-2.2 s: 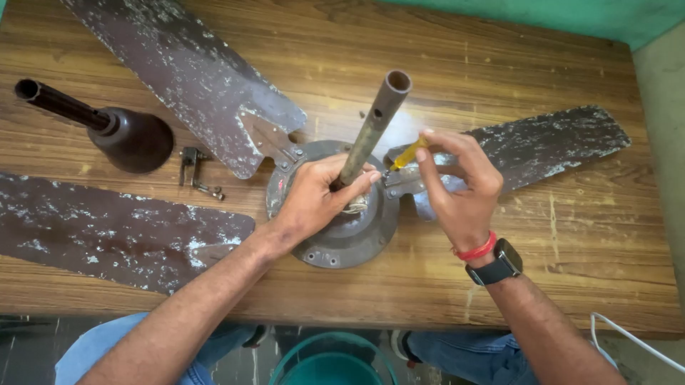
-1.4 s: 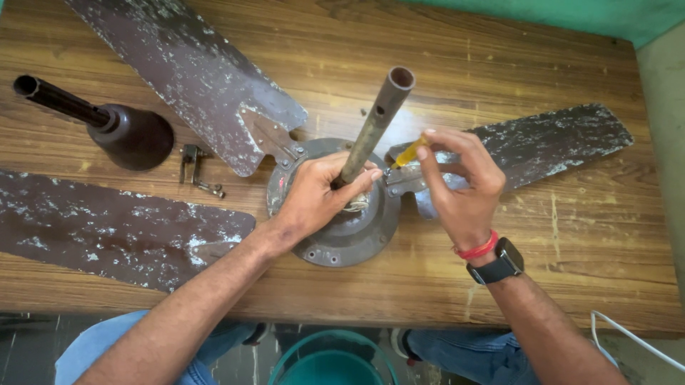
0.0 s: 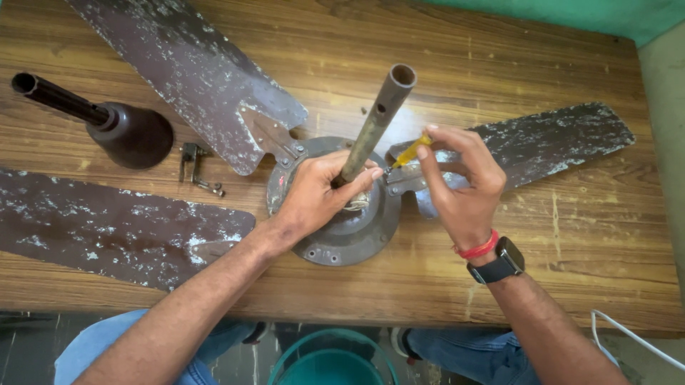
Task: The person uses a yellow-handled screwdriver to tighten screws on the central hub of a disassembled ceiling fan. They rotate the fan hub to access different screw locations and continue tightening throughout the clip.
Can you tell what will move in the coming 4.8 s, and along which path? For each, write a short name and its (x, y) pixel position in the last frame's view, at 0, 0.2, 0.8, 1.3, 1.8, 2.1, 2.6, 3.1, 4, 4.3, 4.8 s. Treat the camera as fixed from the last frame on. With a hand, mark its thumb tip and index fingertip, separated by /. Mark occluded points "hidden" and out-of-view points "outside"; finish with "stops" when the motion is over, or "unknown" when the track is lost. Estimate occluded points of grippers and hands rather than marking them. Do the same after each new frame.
yellow-handled screwdriver: (409, 153) (408, 154) (409, 153) (409, 154) (411, 153) (408, 159) (432, 165) hidden hidden hidden hidden
small metal screw: (386, 171) (386, 171) (386, 171) (386, 171) (387, 171) (387, 170) (387, 170) (388, 172) (388, 175) (383, 181) (376, 186)
left hand: (374, 179)/(374, 177) (375, 179)/(374, 175) (375, 178)/(374, 175) (375, 179)/(374, 175) (375, 178)/(374, 174) (375, 179)/(375, 175) (375, 179)/(376, 176) (375, 179)/(376, 171) (382, 198)/(356, 132) (384, 203)/(359, 165) (356, 204)/(368, 188)
right hand: (421, 149)/(428, 128) (418, 151)/(427, 129) (420, 151)/(427, 129) (420, 150)/(428, 129) (424, 147)/(432, 126) (422, 150)/(428, 130) (443, 143)/(437, 126) (393, 178)/(389, 166) (396, 183)/(390, 170) (393, 189)/(387, 178) (390, 199)/(384, 182)

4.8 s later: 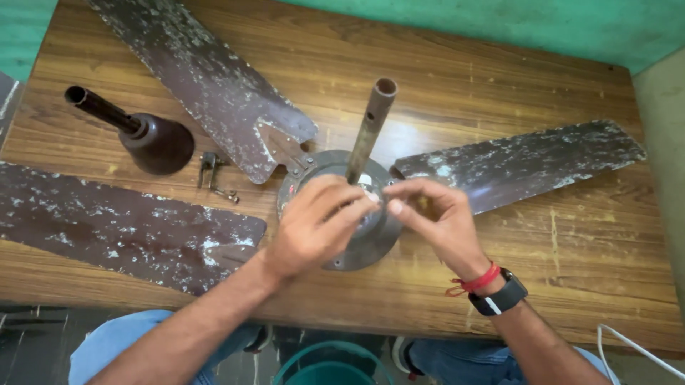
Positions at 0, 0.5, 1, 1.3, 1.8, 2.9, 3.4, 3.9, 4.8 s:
yellow-handled screwdriver: hidden (435, 195) (436, 226) (431, 204) (425, 191) (422, 181) (425, 181) (419, 182) (416, 186)
small metal screw: (380, 197) hidden hidden hidden hidden (229, 179) stops
left hand: (361, 214)/(372, 198) (229, 120)/(232, 99) (222, 171)/(221, 166) (211, 168)/(219, 166) (207, 165)/(216, 166) (389, 241)/(350, 148) (375, 225)/(359, 155) (375, 221)/(360, 162) (374, 219)/(358, 162)
right hand: (392, 210)/(388, 193) (409, 188)/(403, 178) (423, 191)/(407, 168) (433, 198)/(420, 147) (427, 179)/(445, 132) (419, 175)/(426, 162) (418, 177)/(424, 164) (415, 179)/(424, 150) (416, 182)/(413, 161)

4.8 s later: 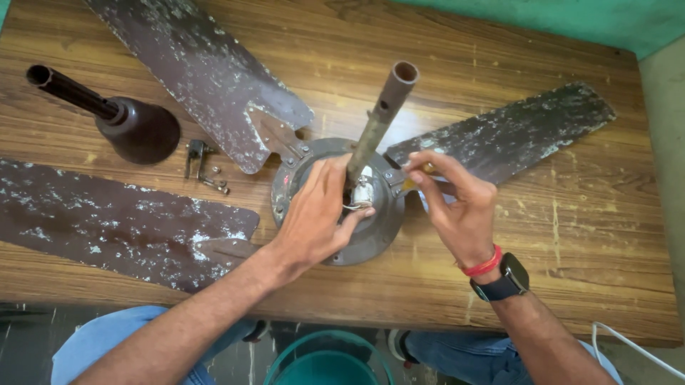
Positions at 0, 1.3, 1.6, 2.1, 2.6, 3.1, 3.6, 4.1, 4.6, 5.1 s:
right hand: (415, 174)/(413, 152) (419, 170)/(424, 148) stops

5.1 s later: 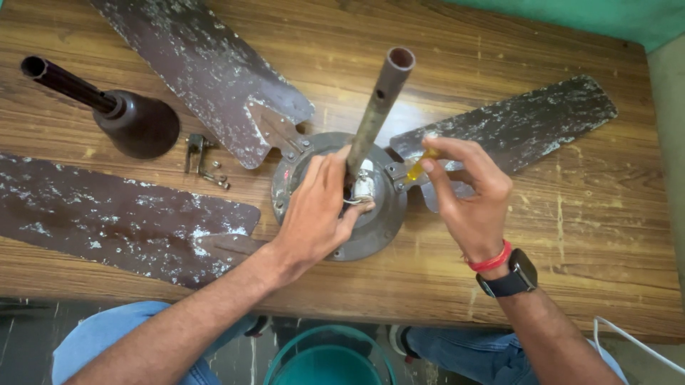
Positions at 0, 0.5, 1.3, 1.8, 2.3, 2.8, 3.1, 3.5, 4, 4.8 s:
left hand: (372, 206)/(353, 145) (375, 203)/(315, 136) (403, 267)/(389, 184) (392, 249)/(388, 185) (391, 242)/(388, 192) (390, 242)/(387, 187) stops
right hand: (426, 160)/(427, 139) (423, 162)/(425, 137) (414, 168)/(421, 131) (415, 164)/(425, 131) (413, 165)/(425, 134) (421, 161)/(430, 130) stops

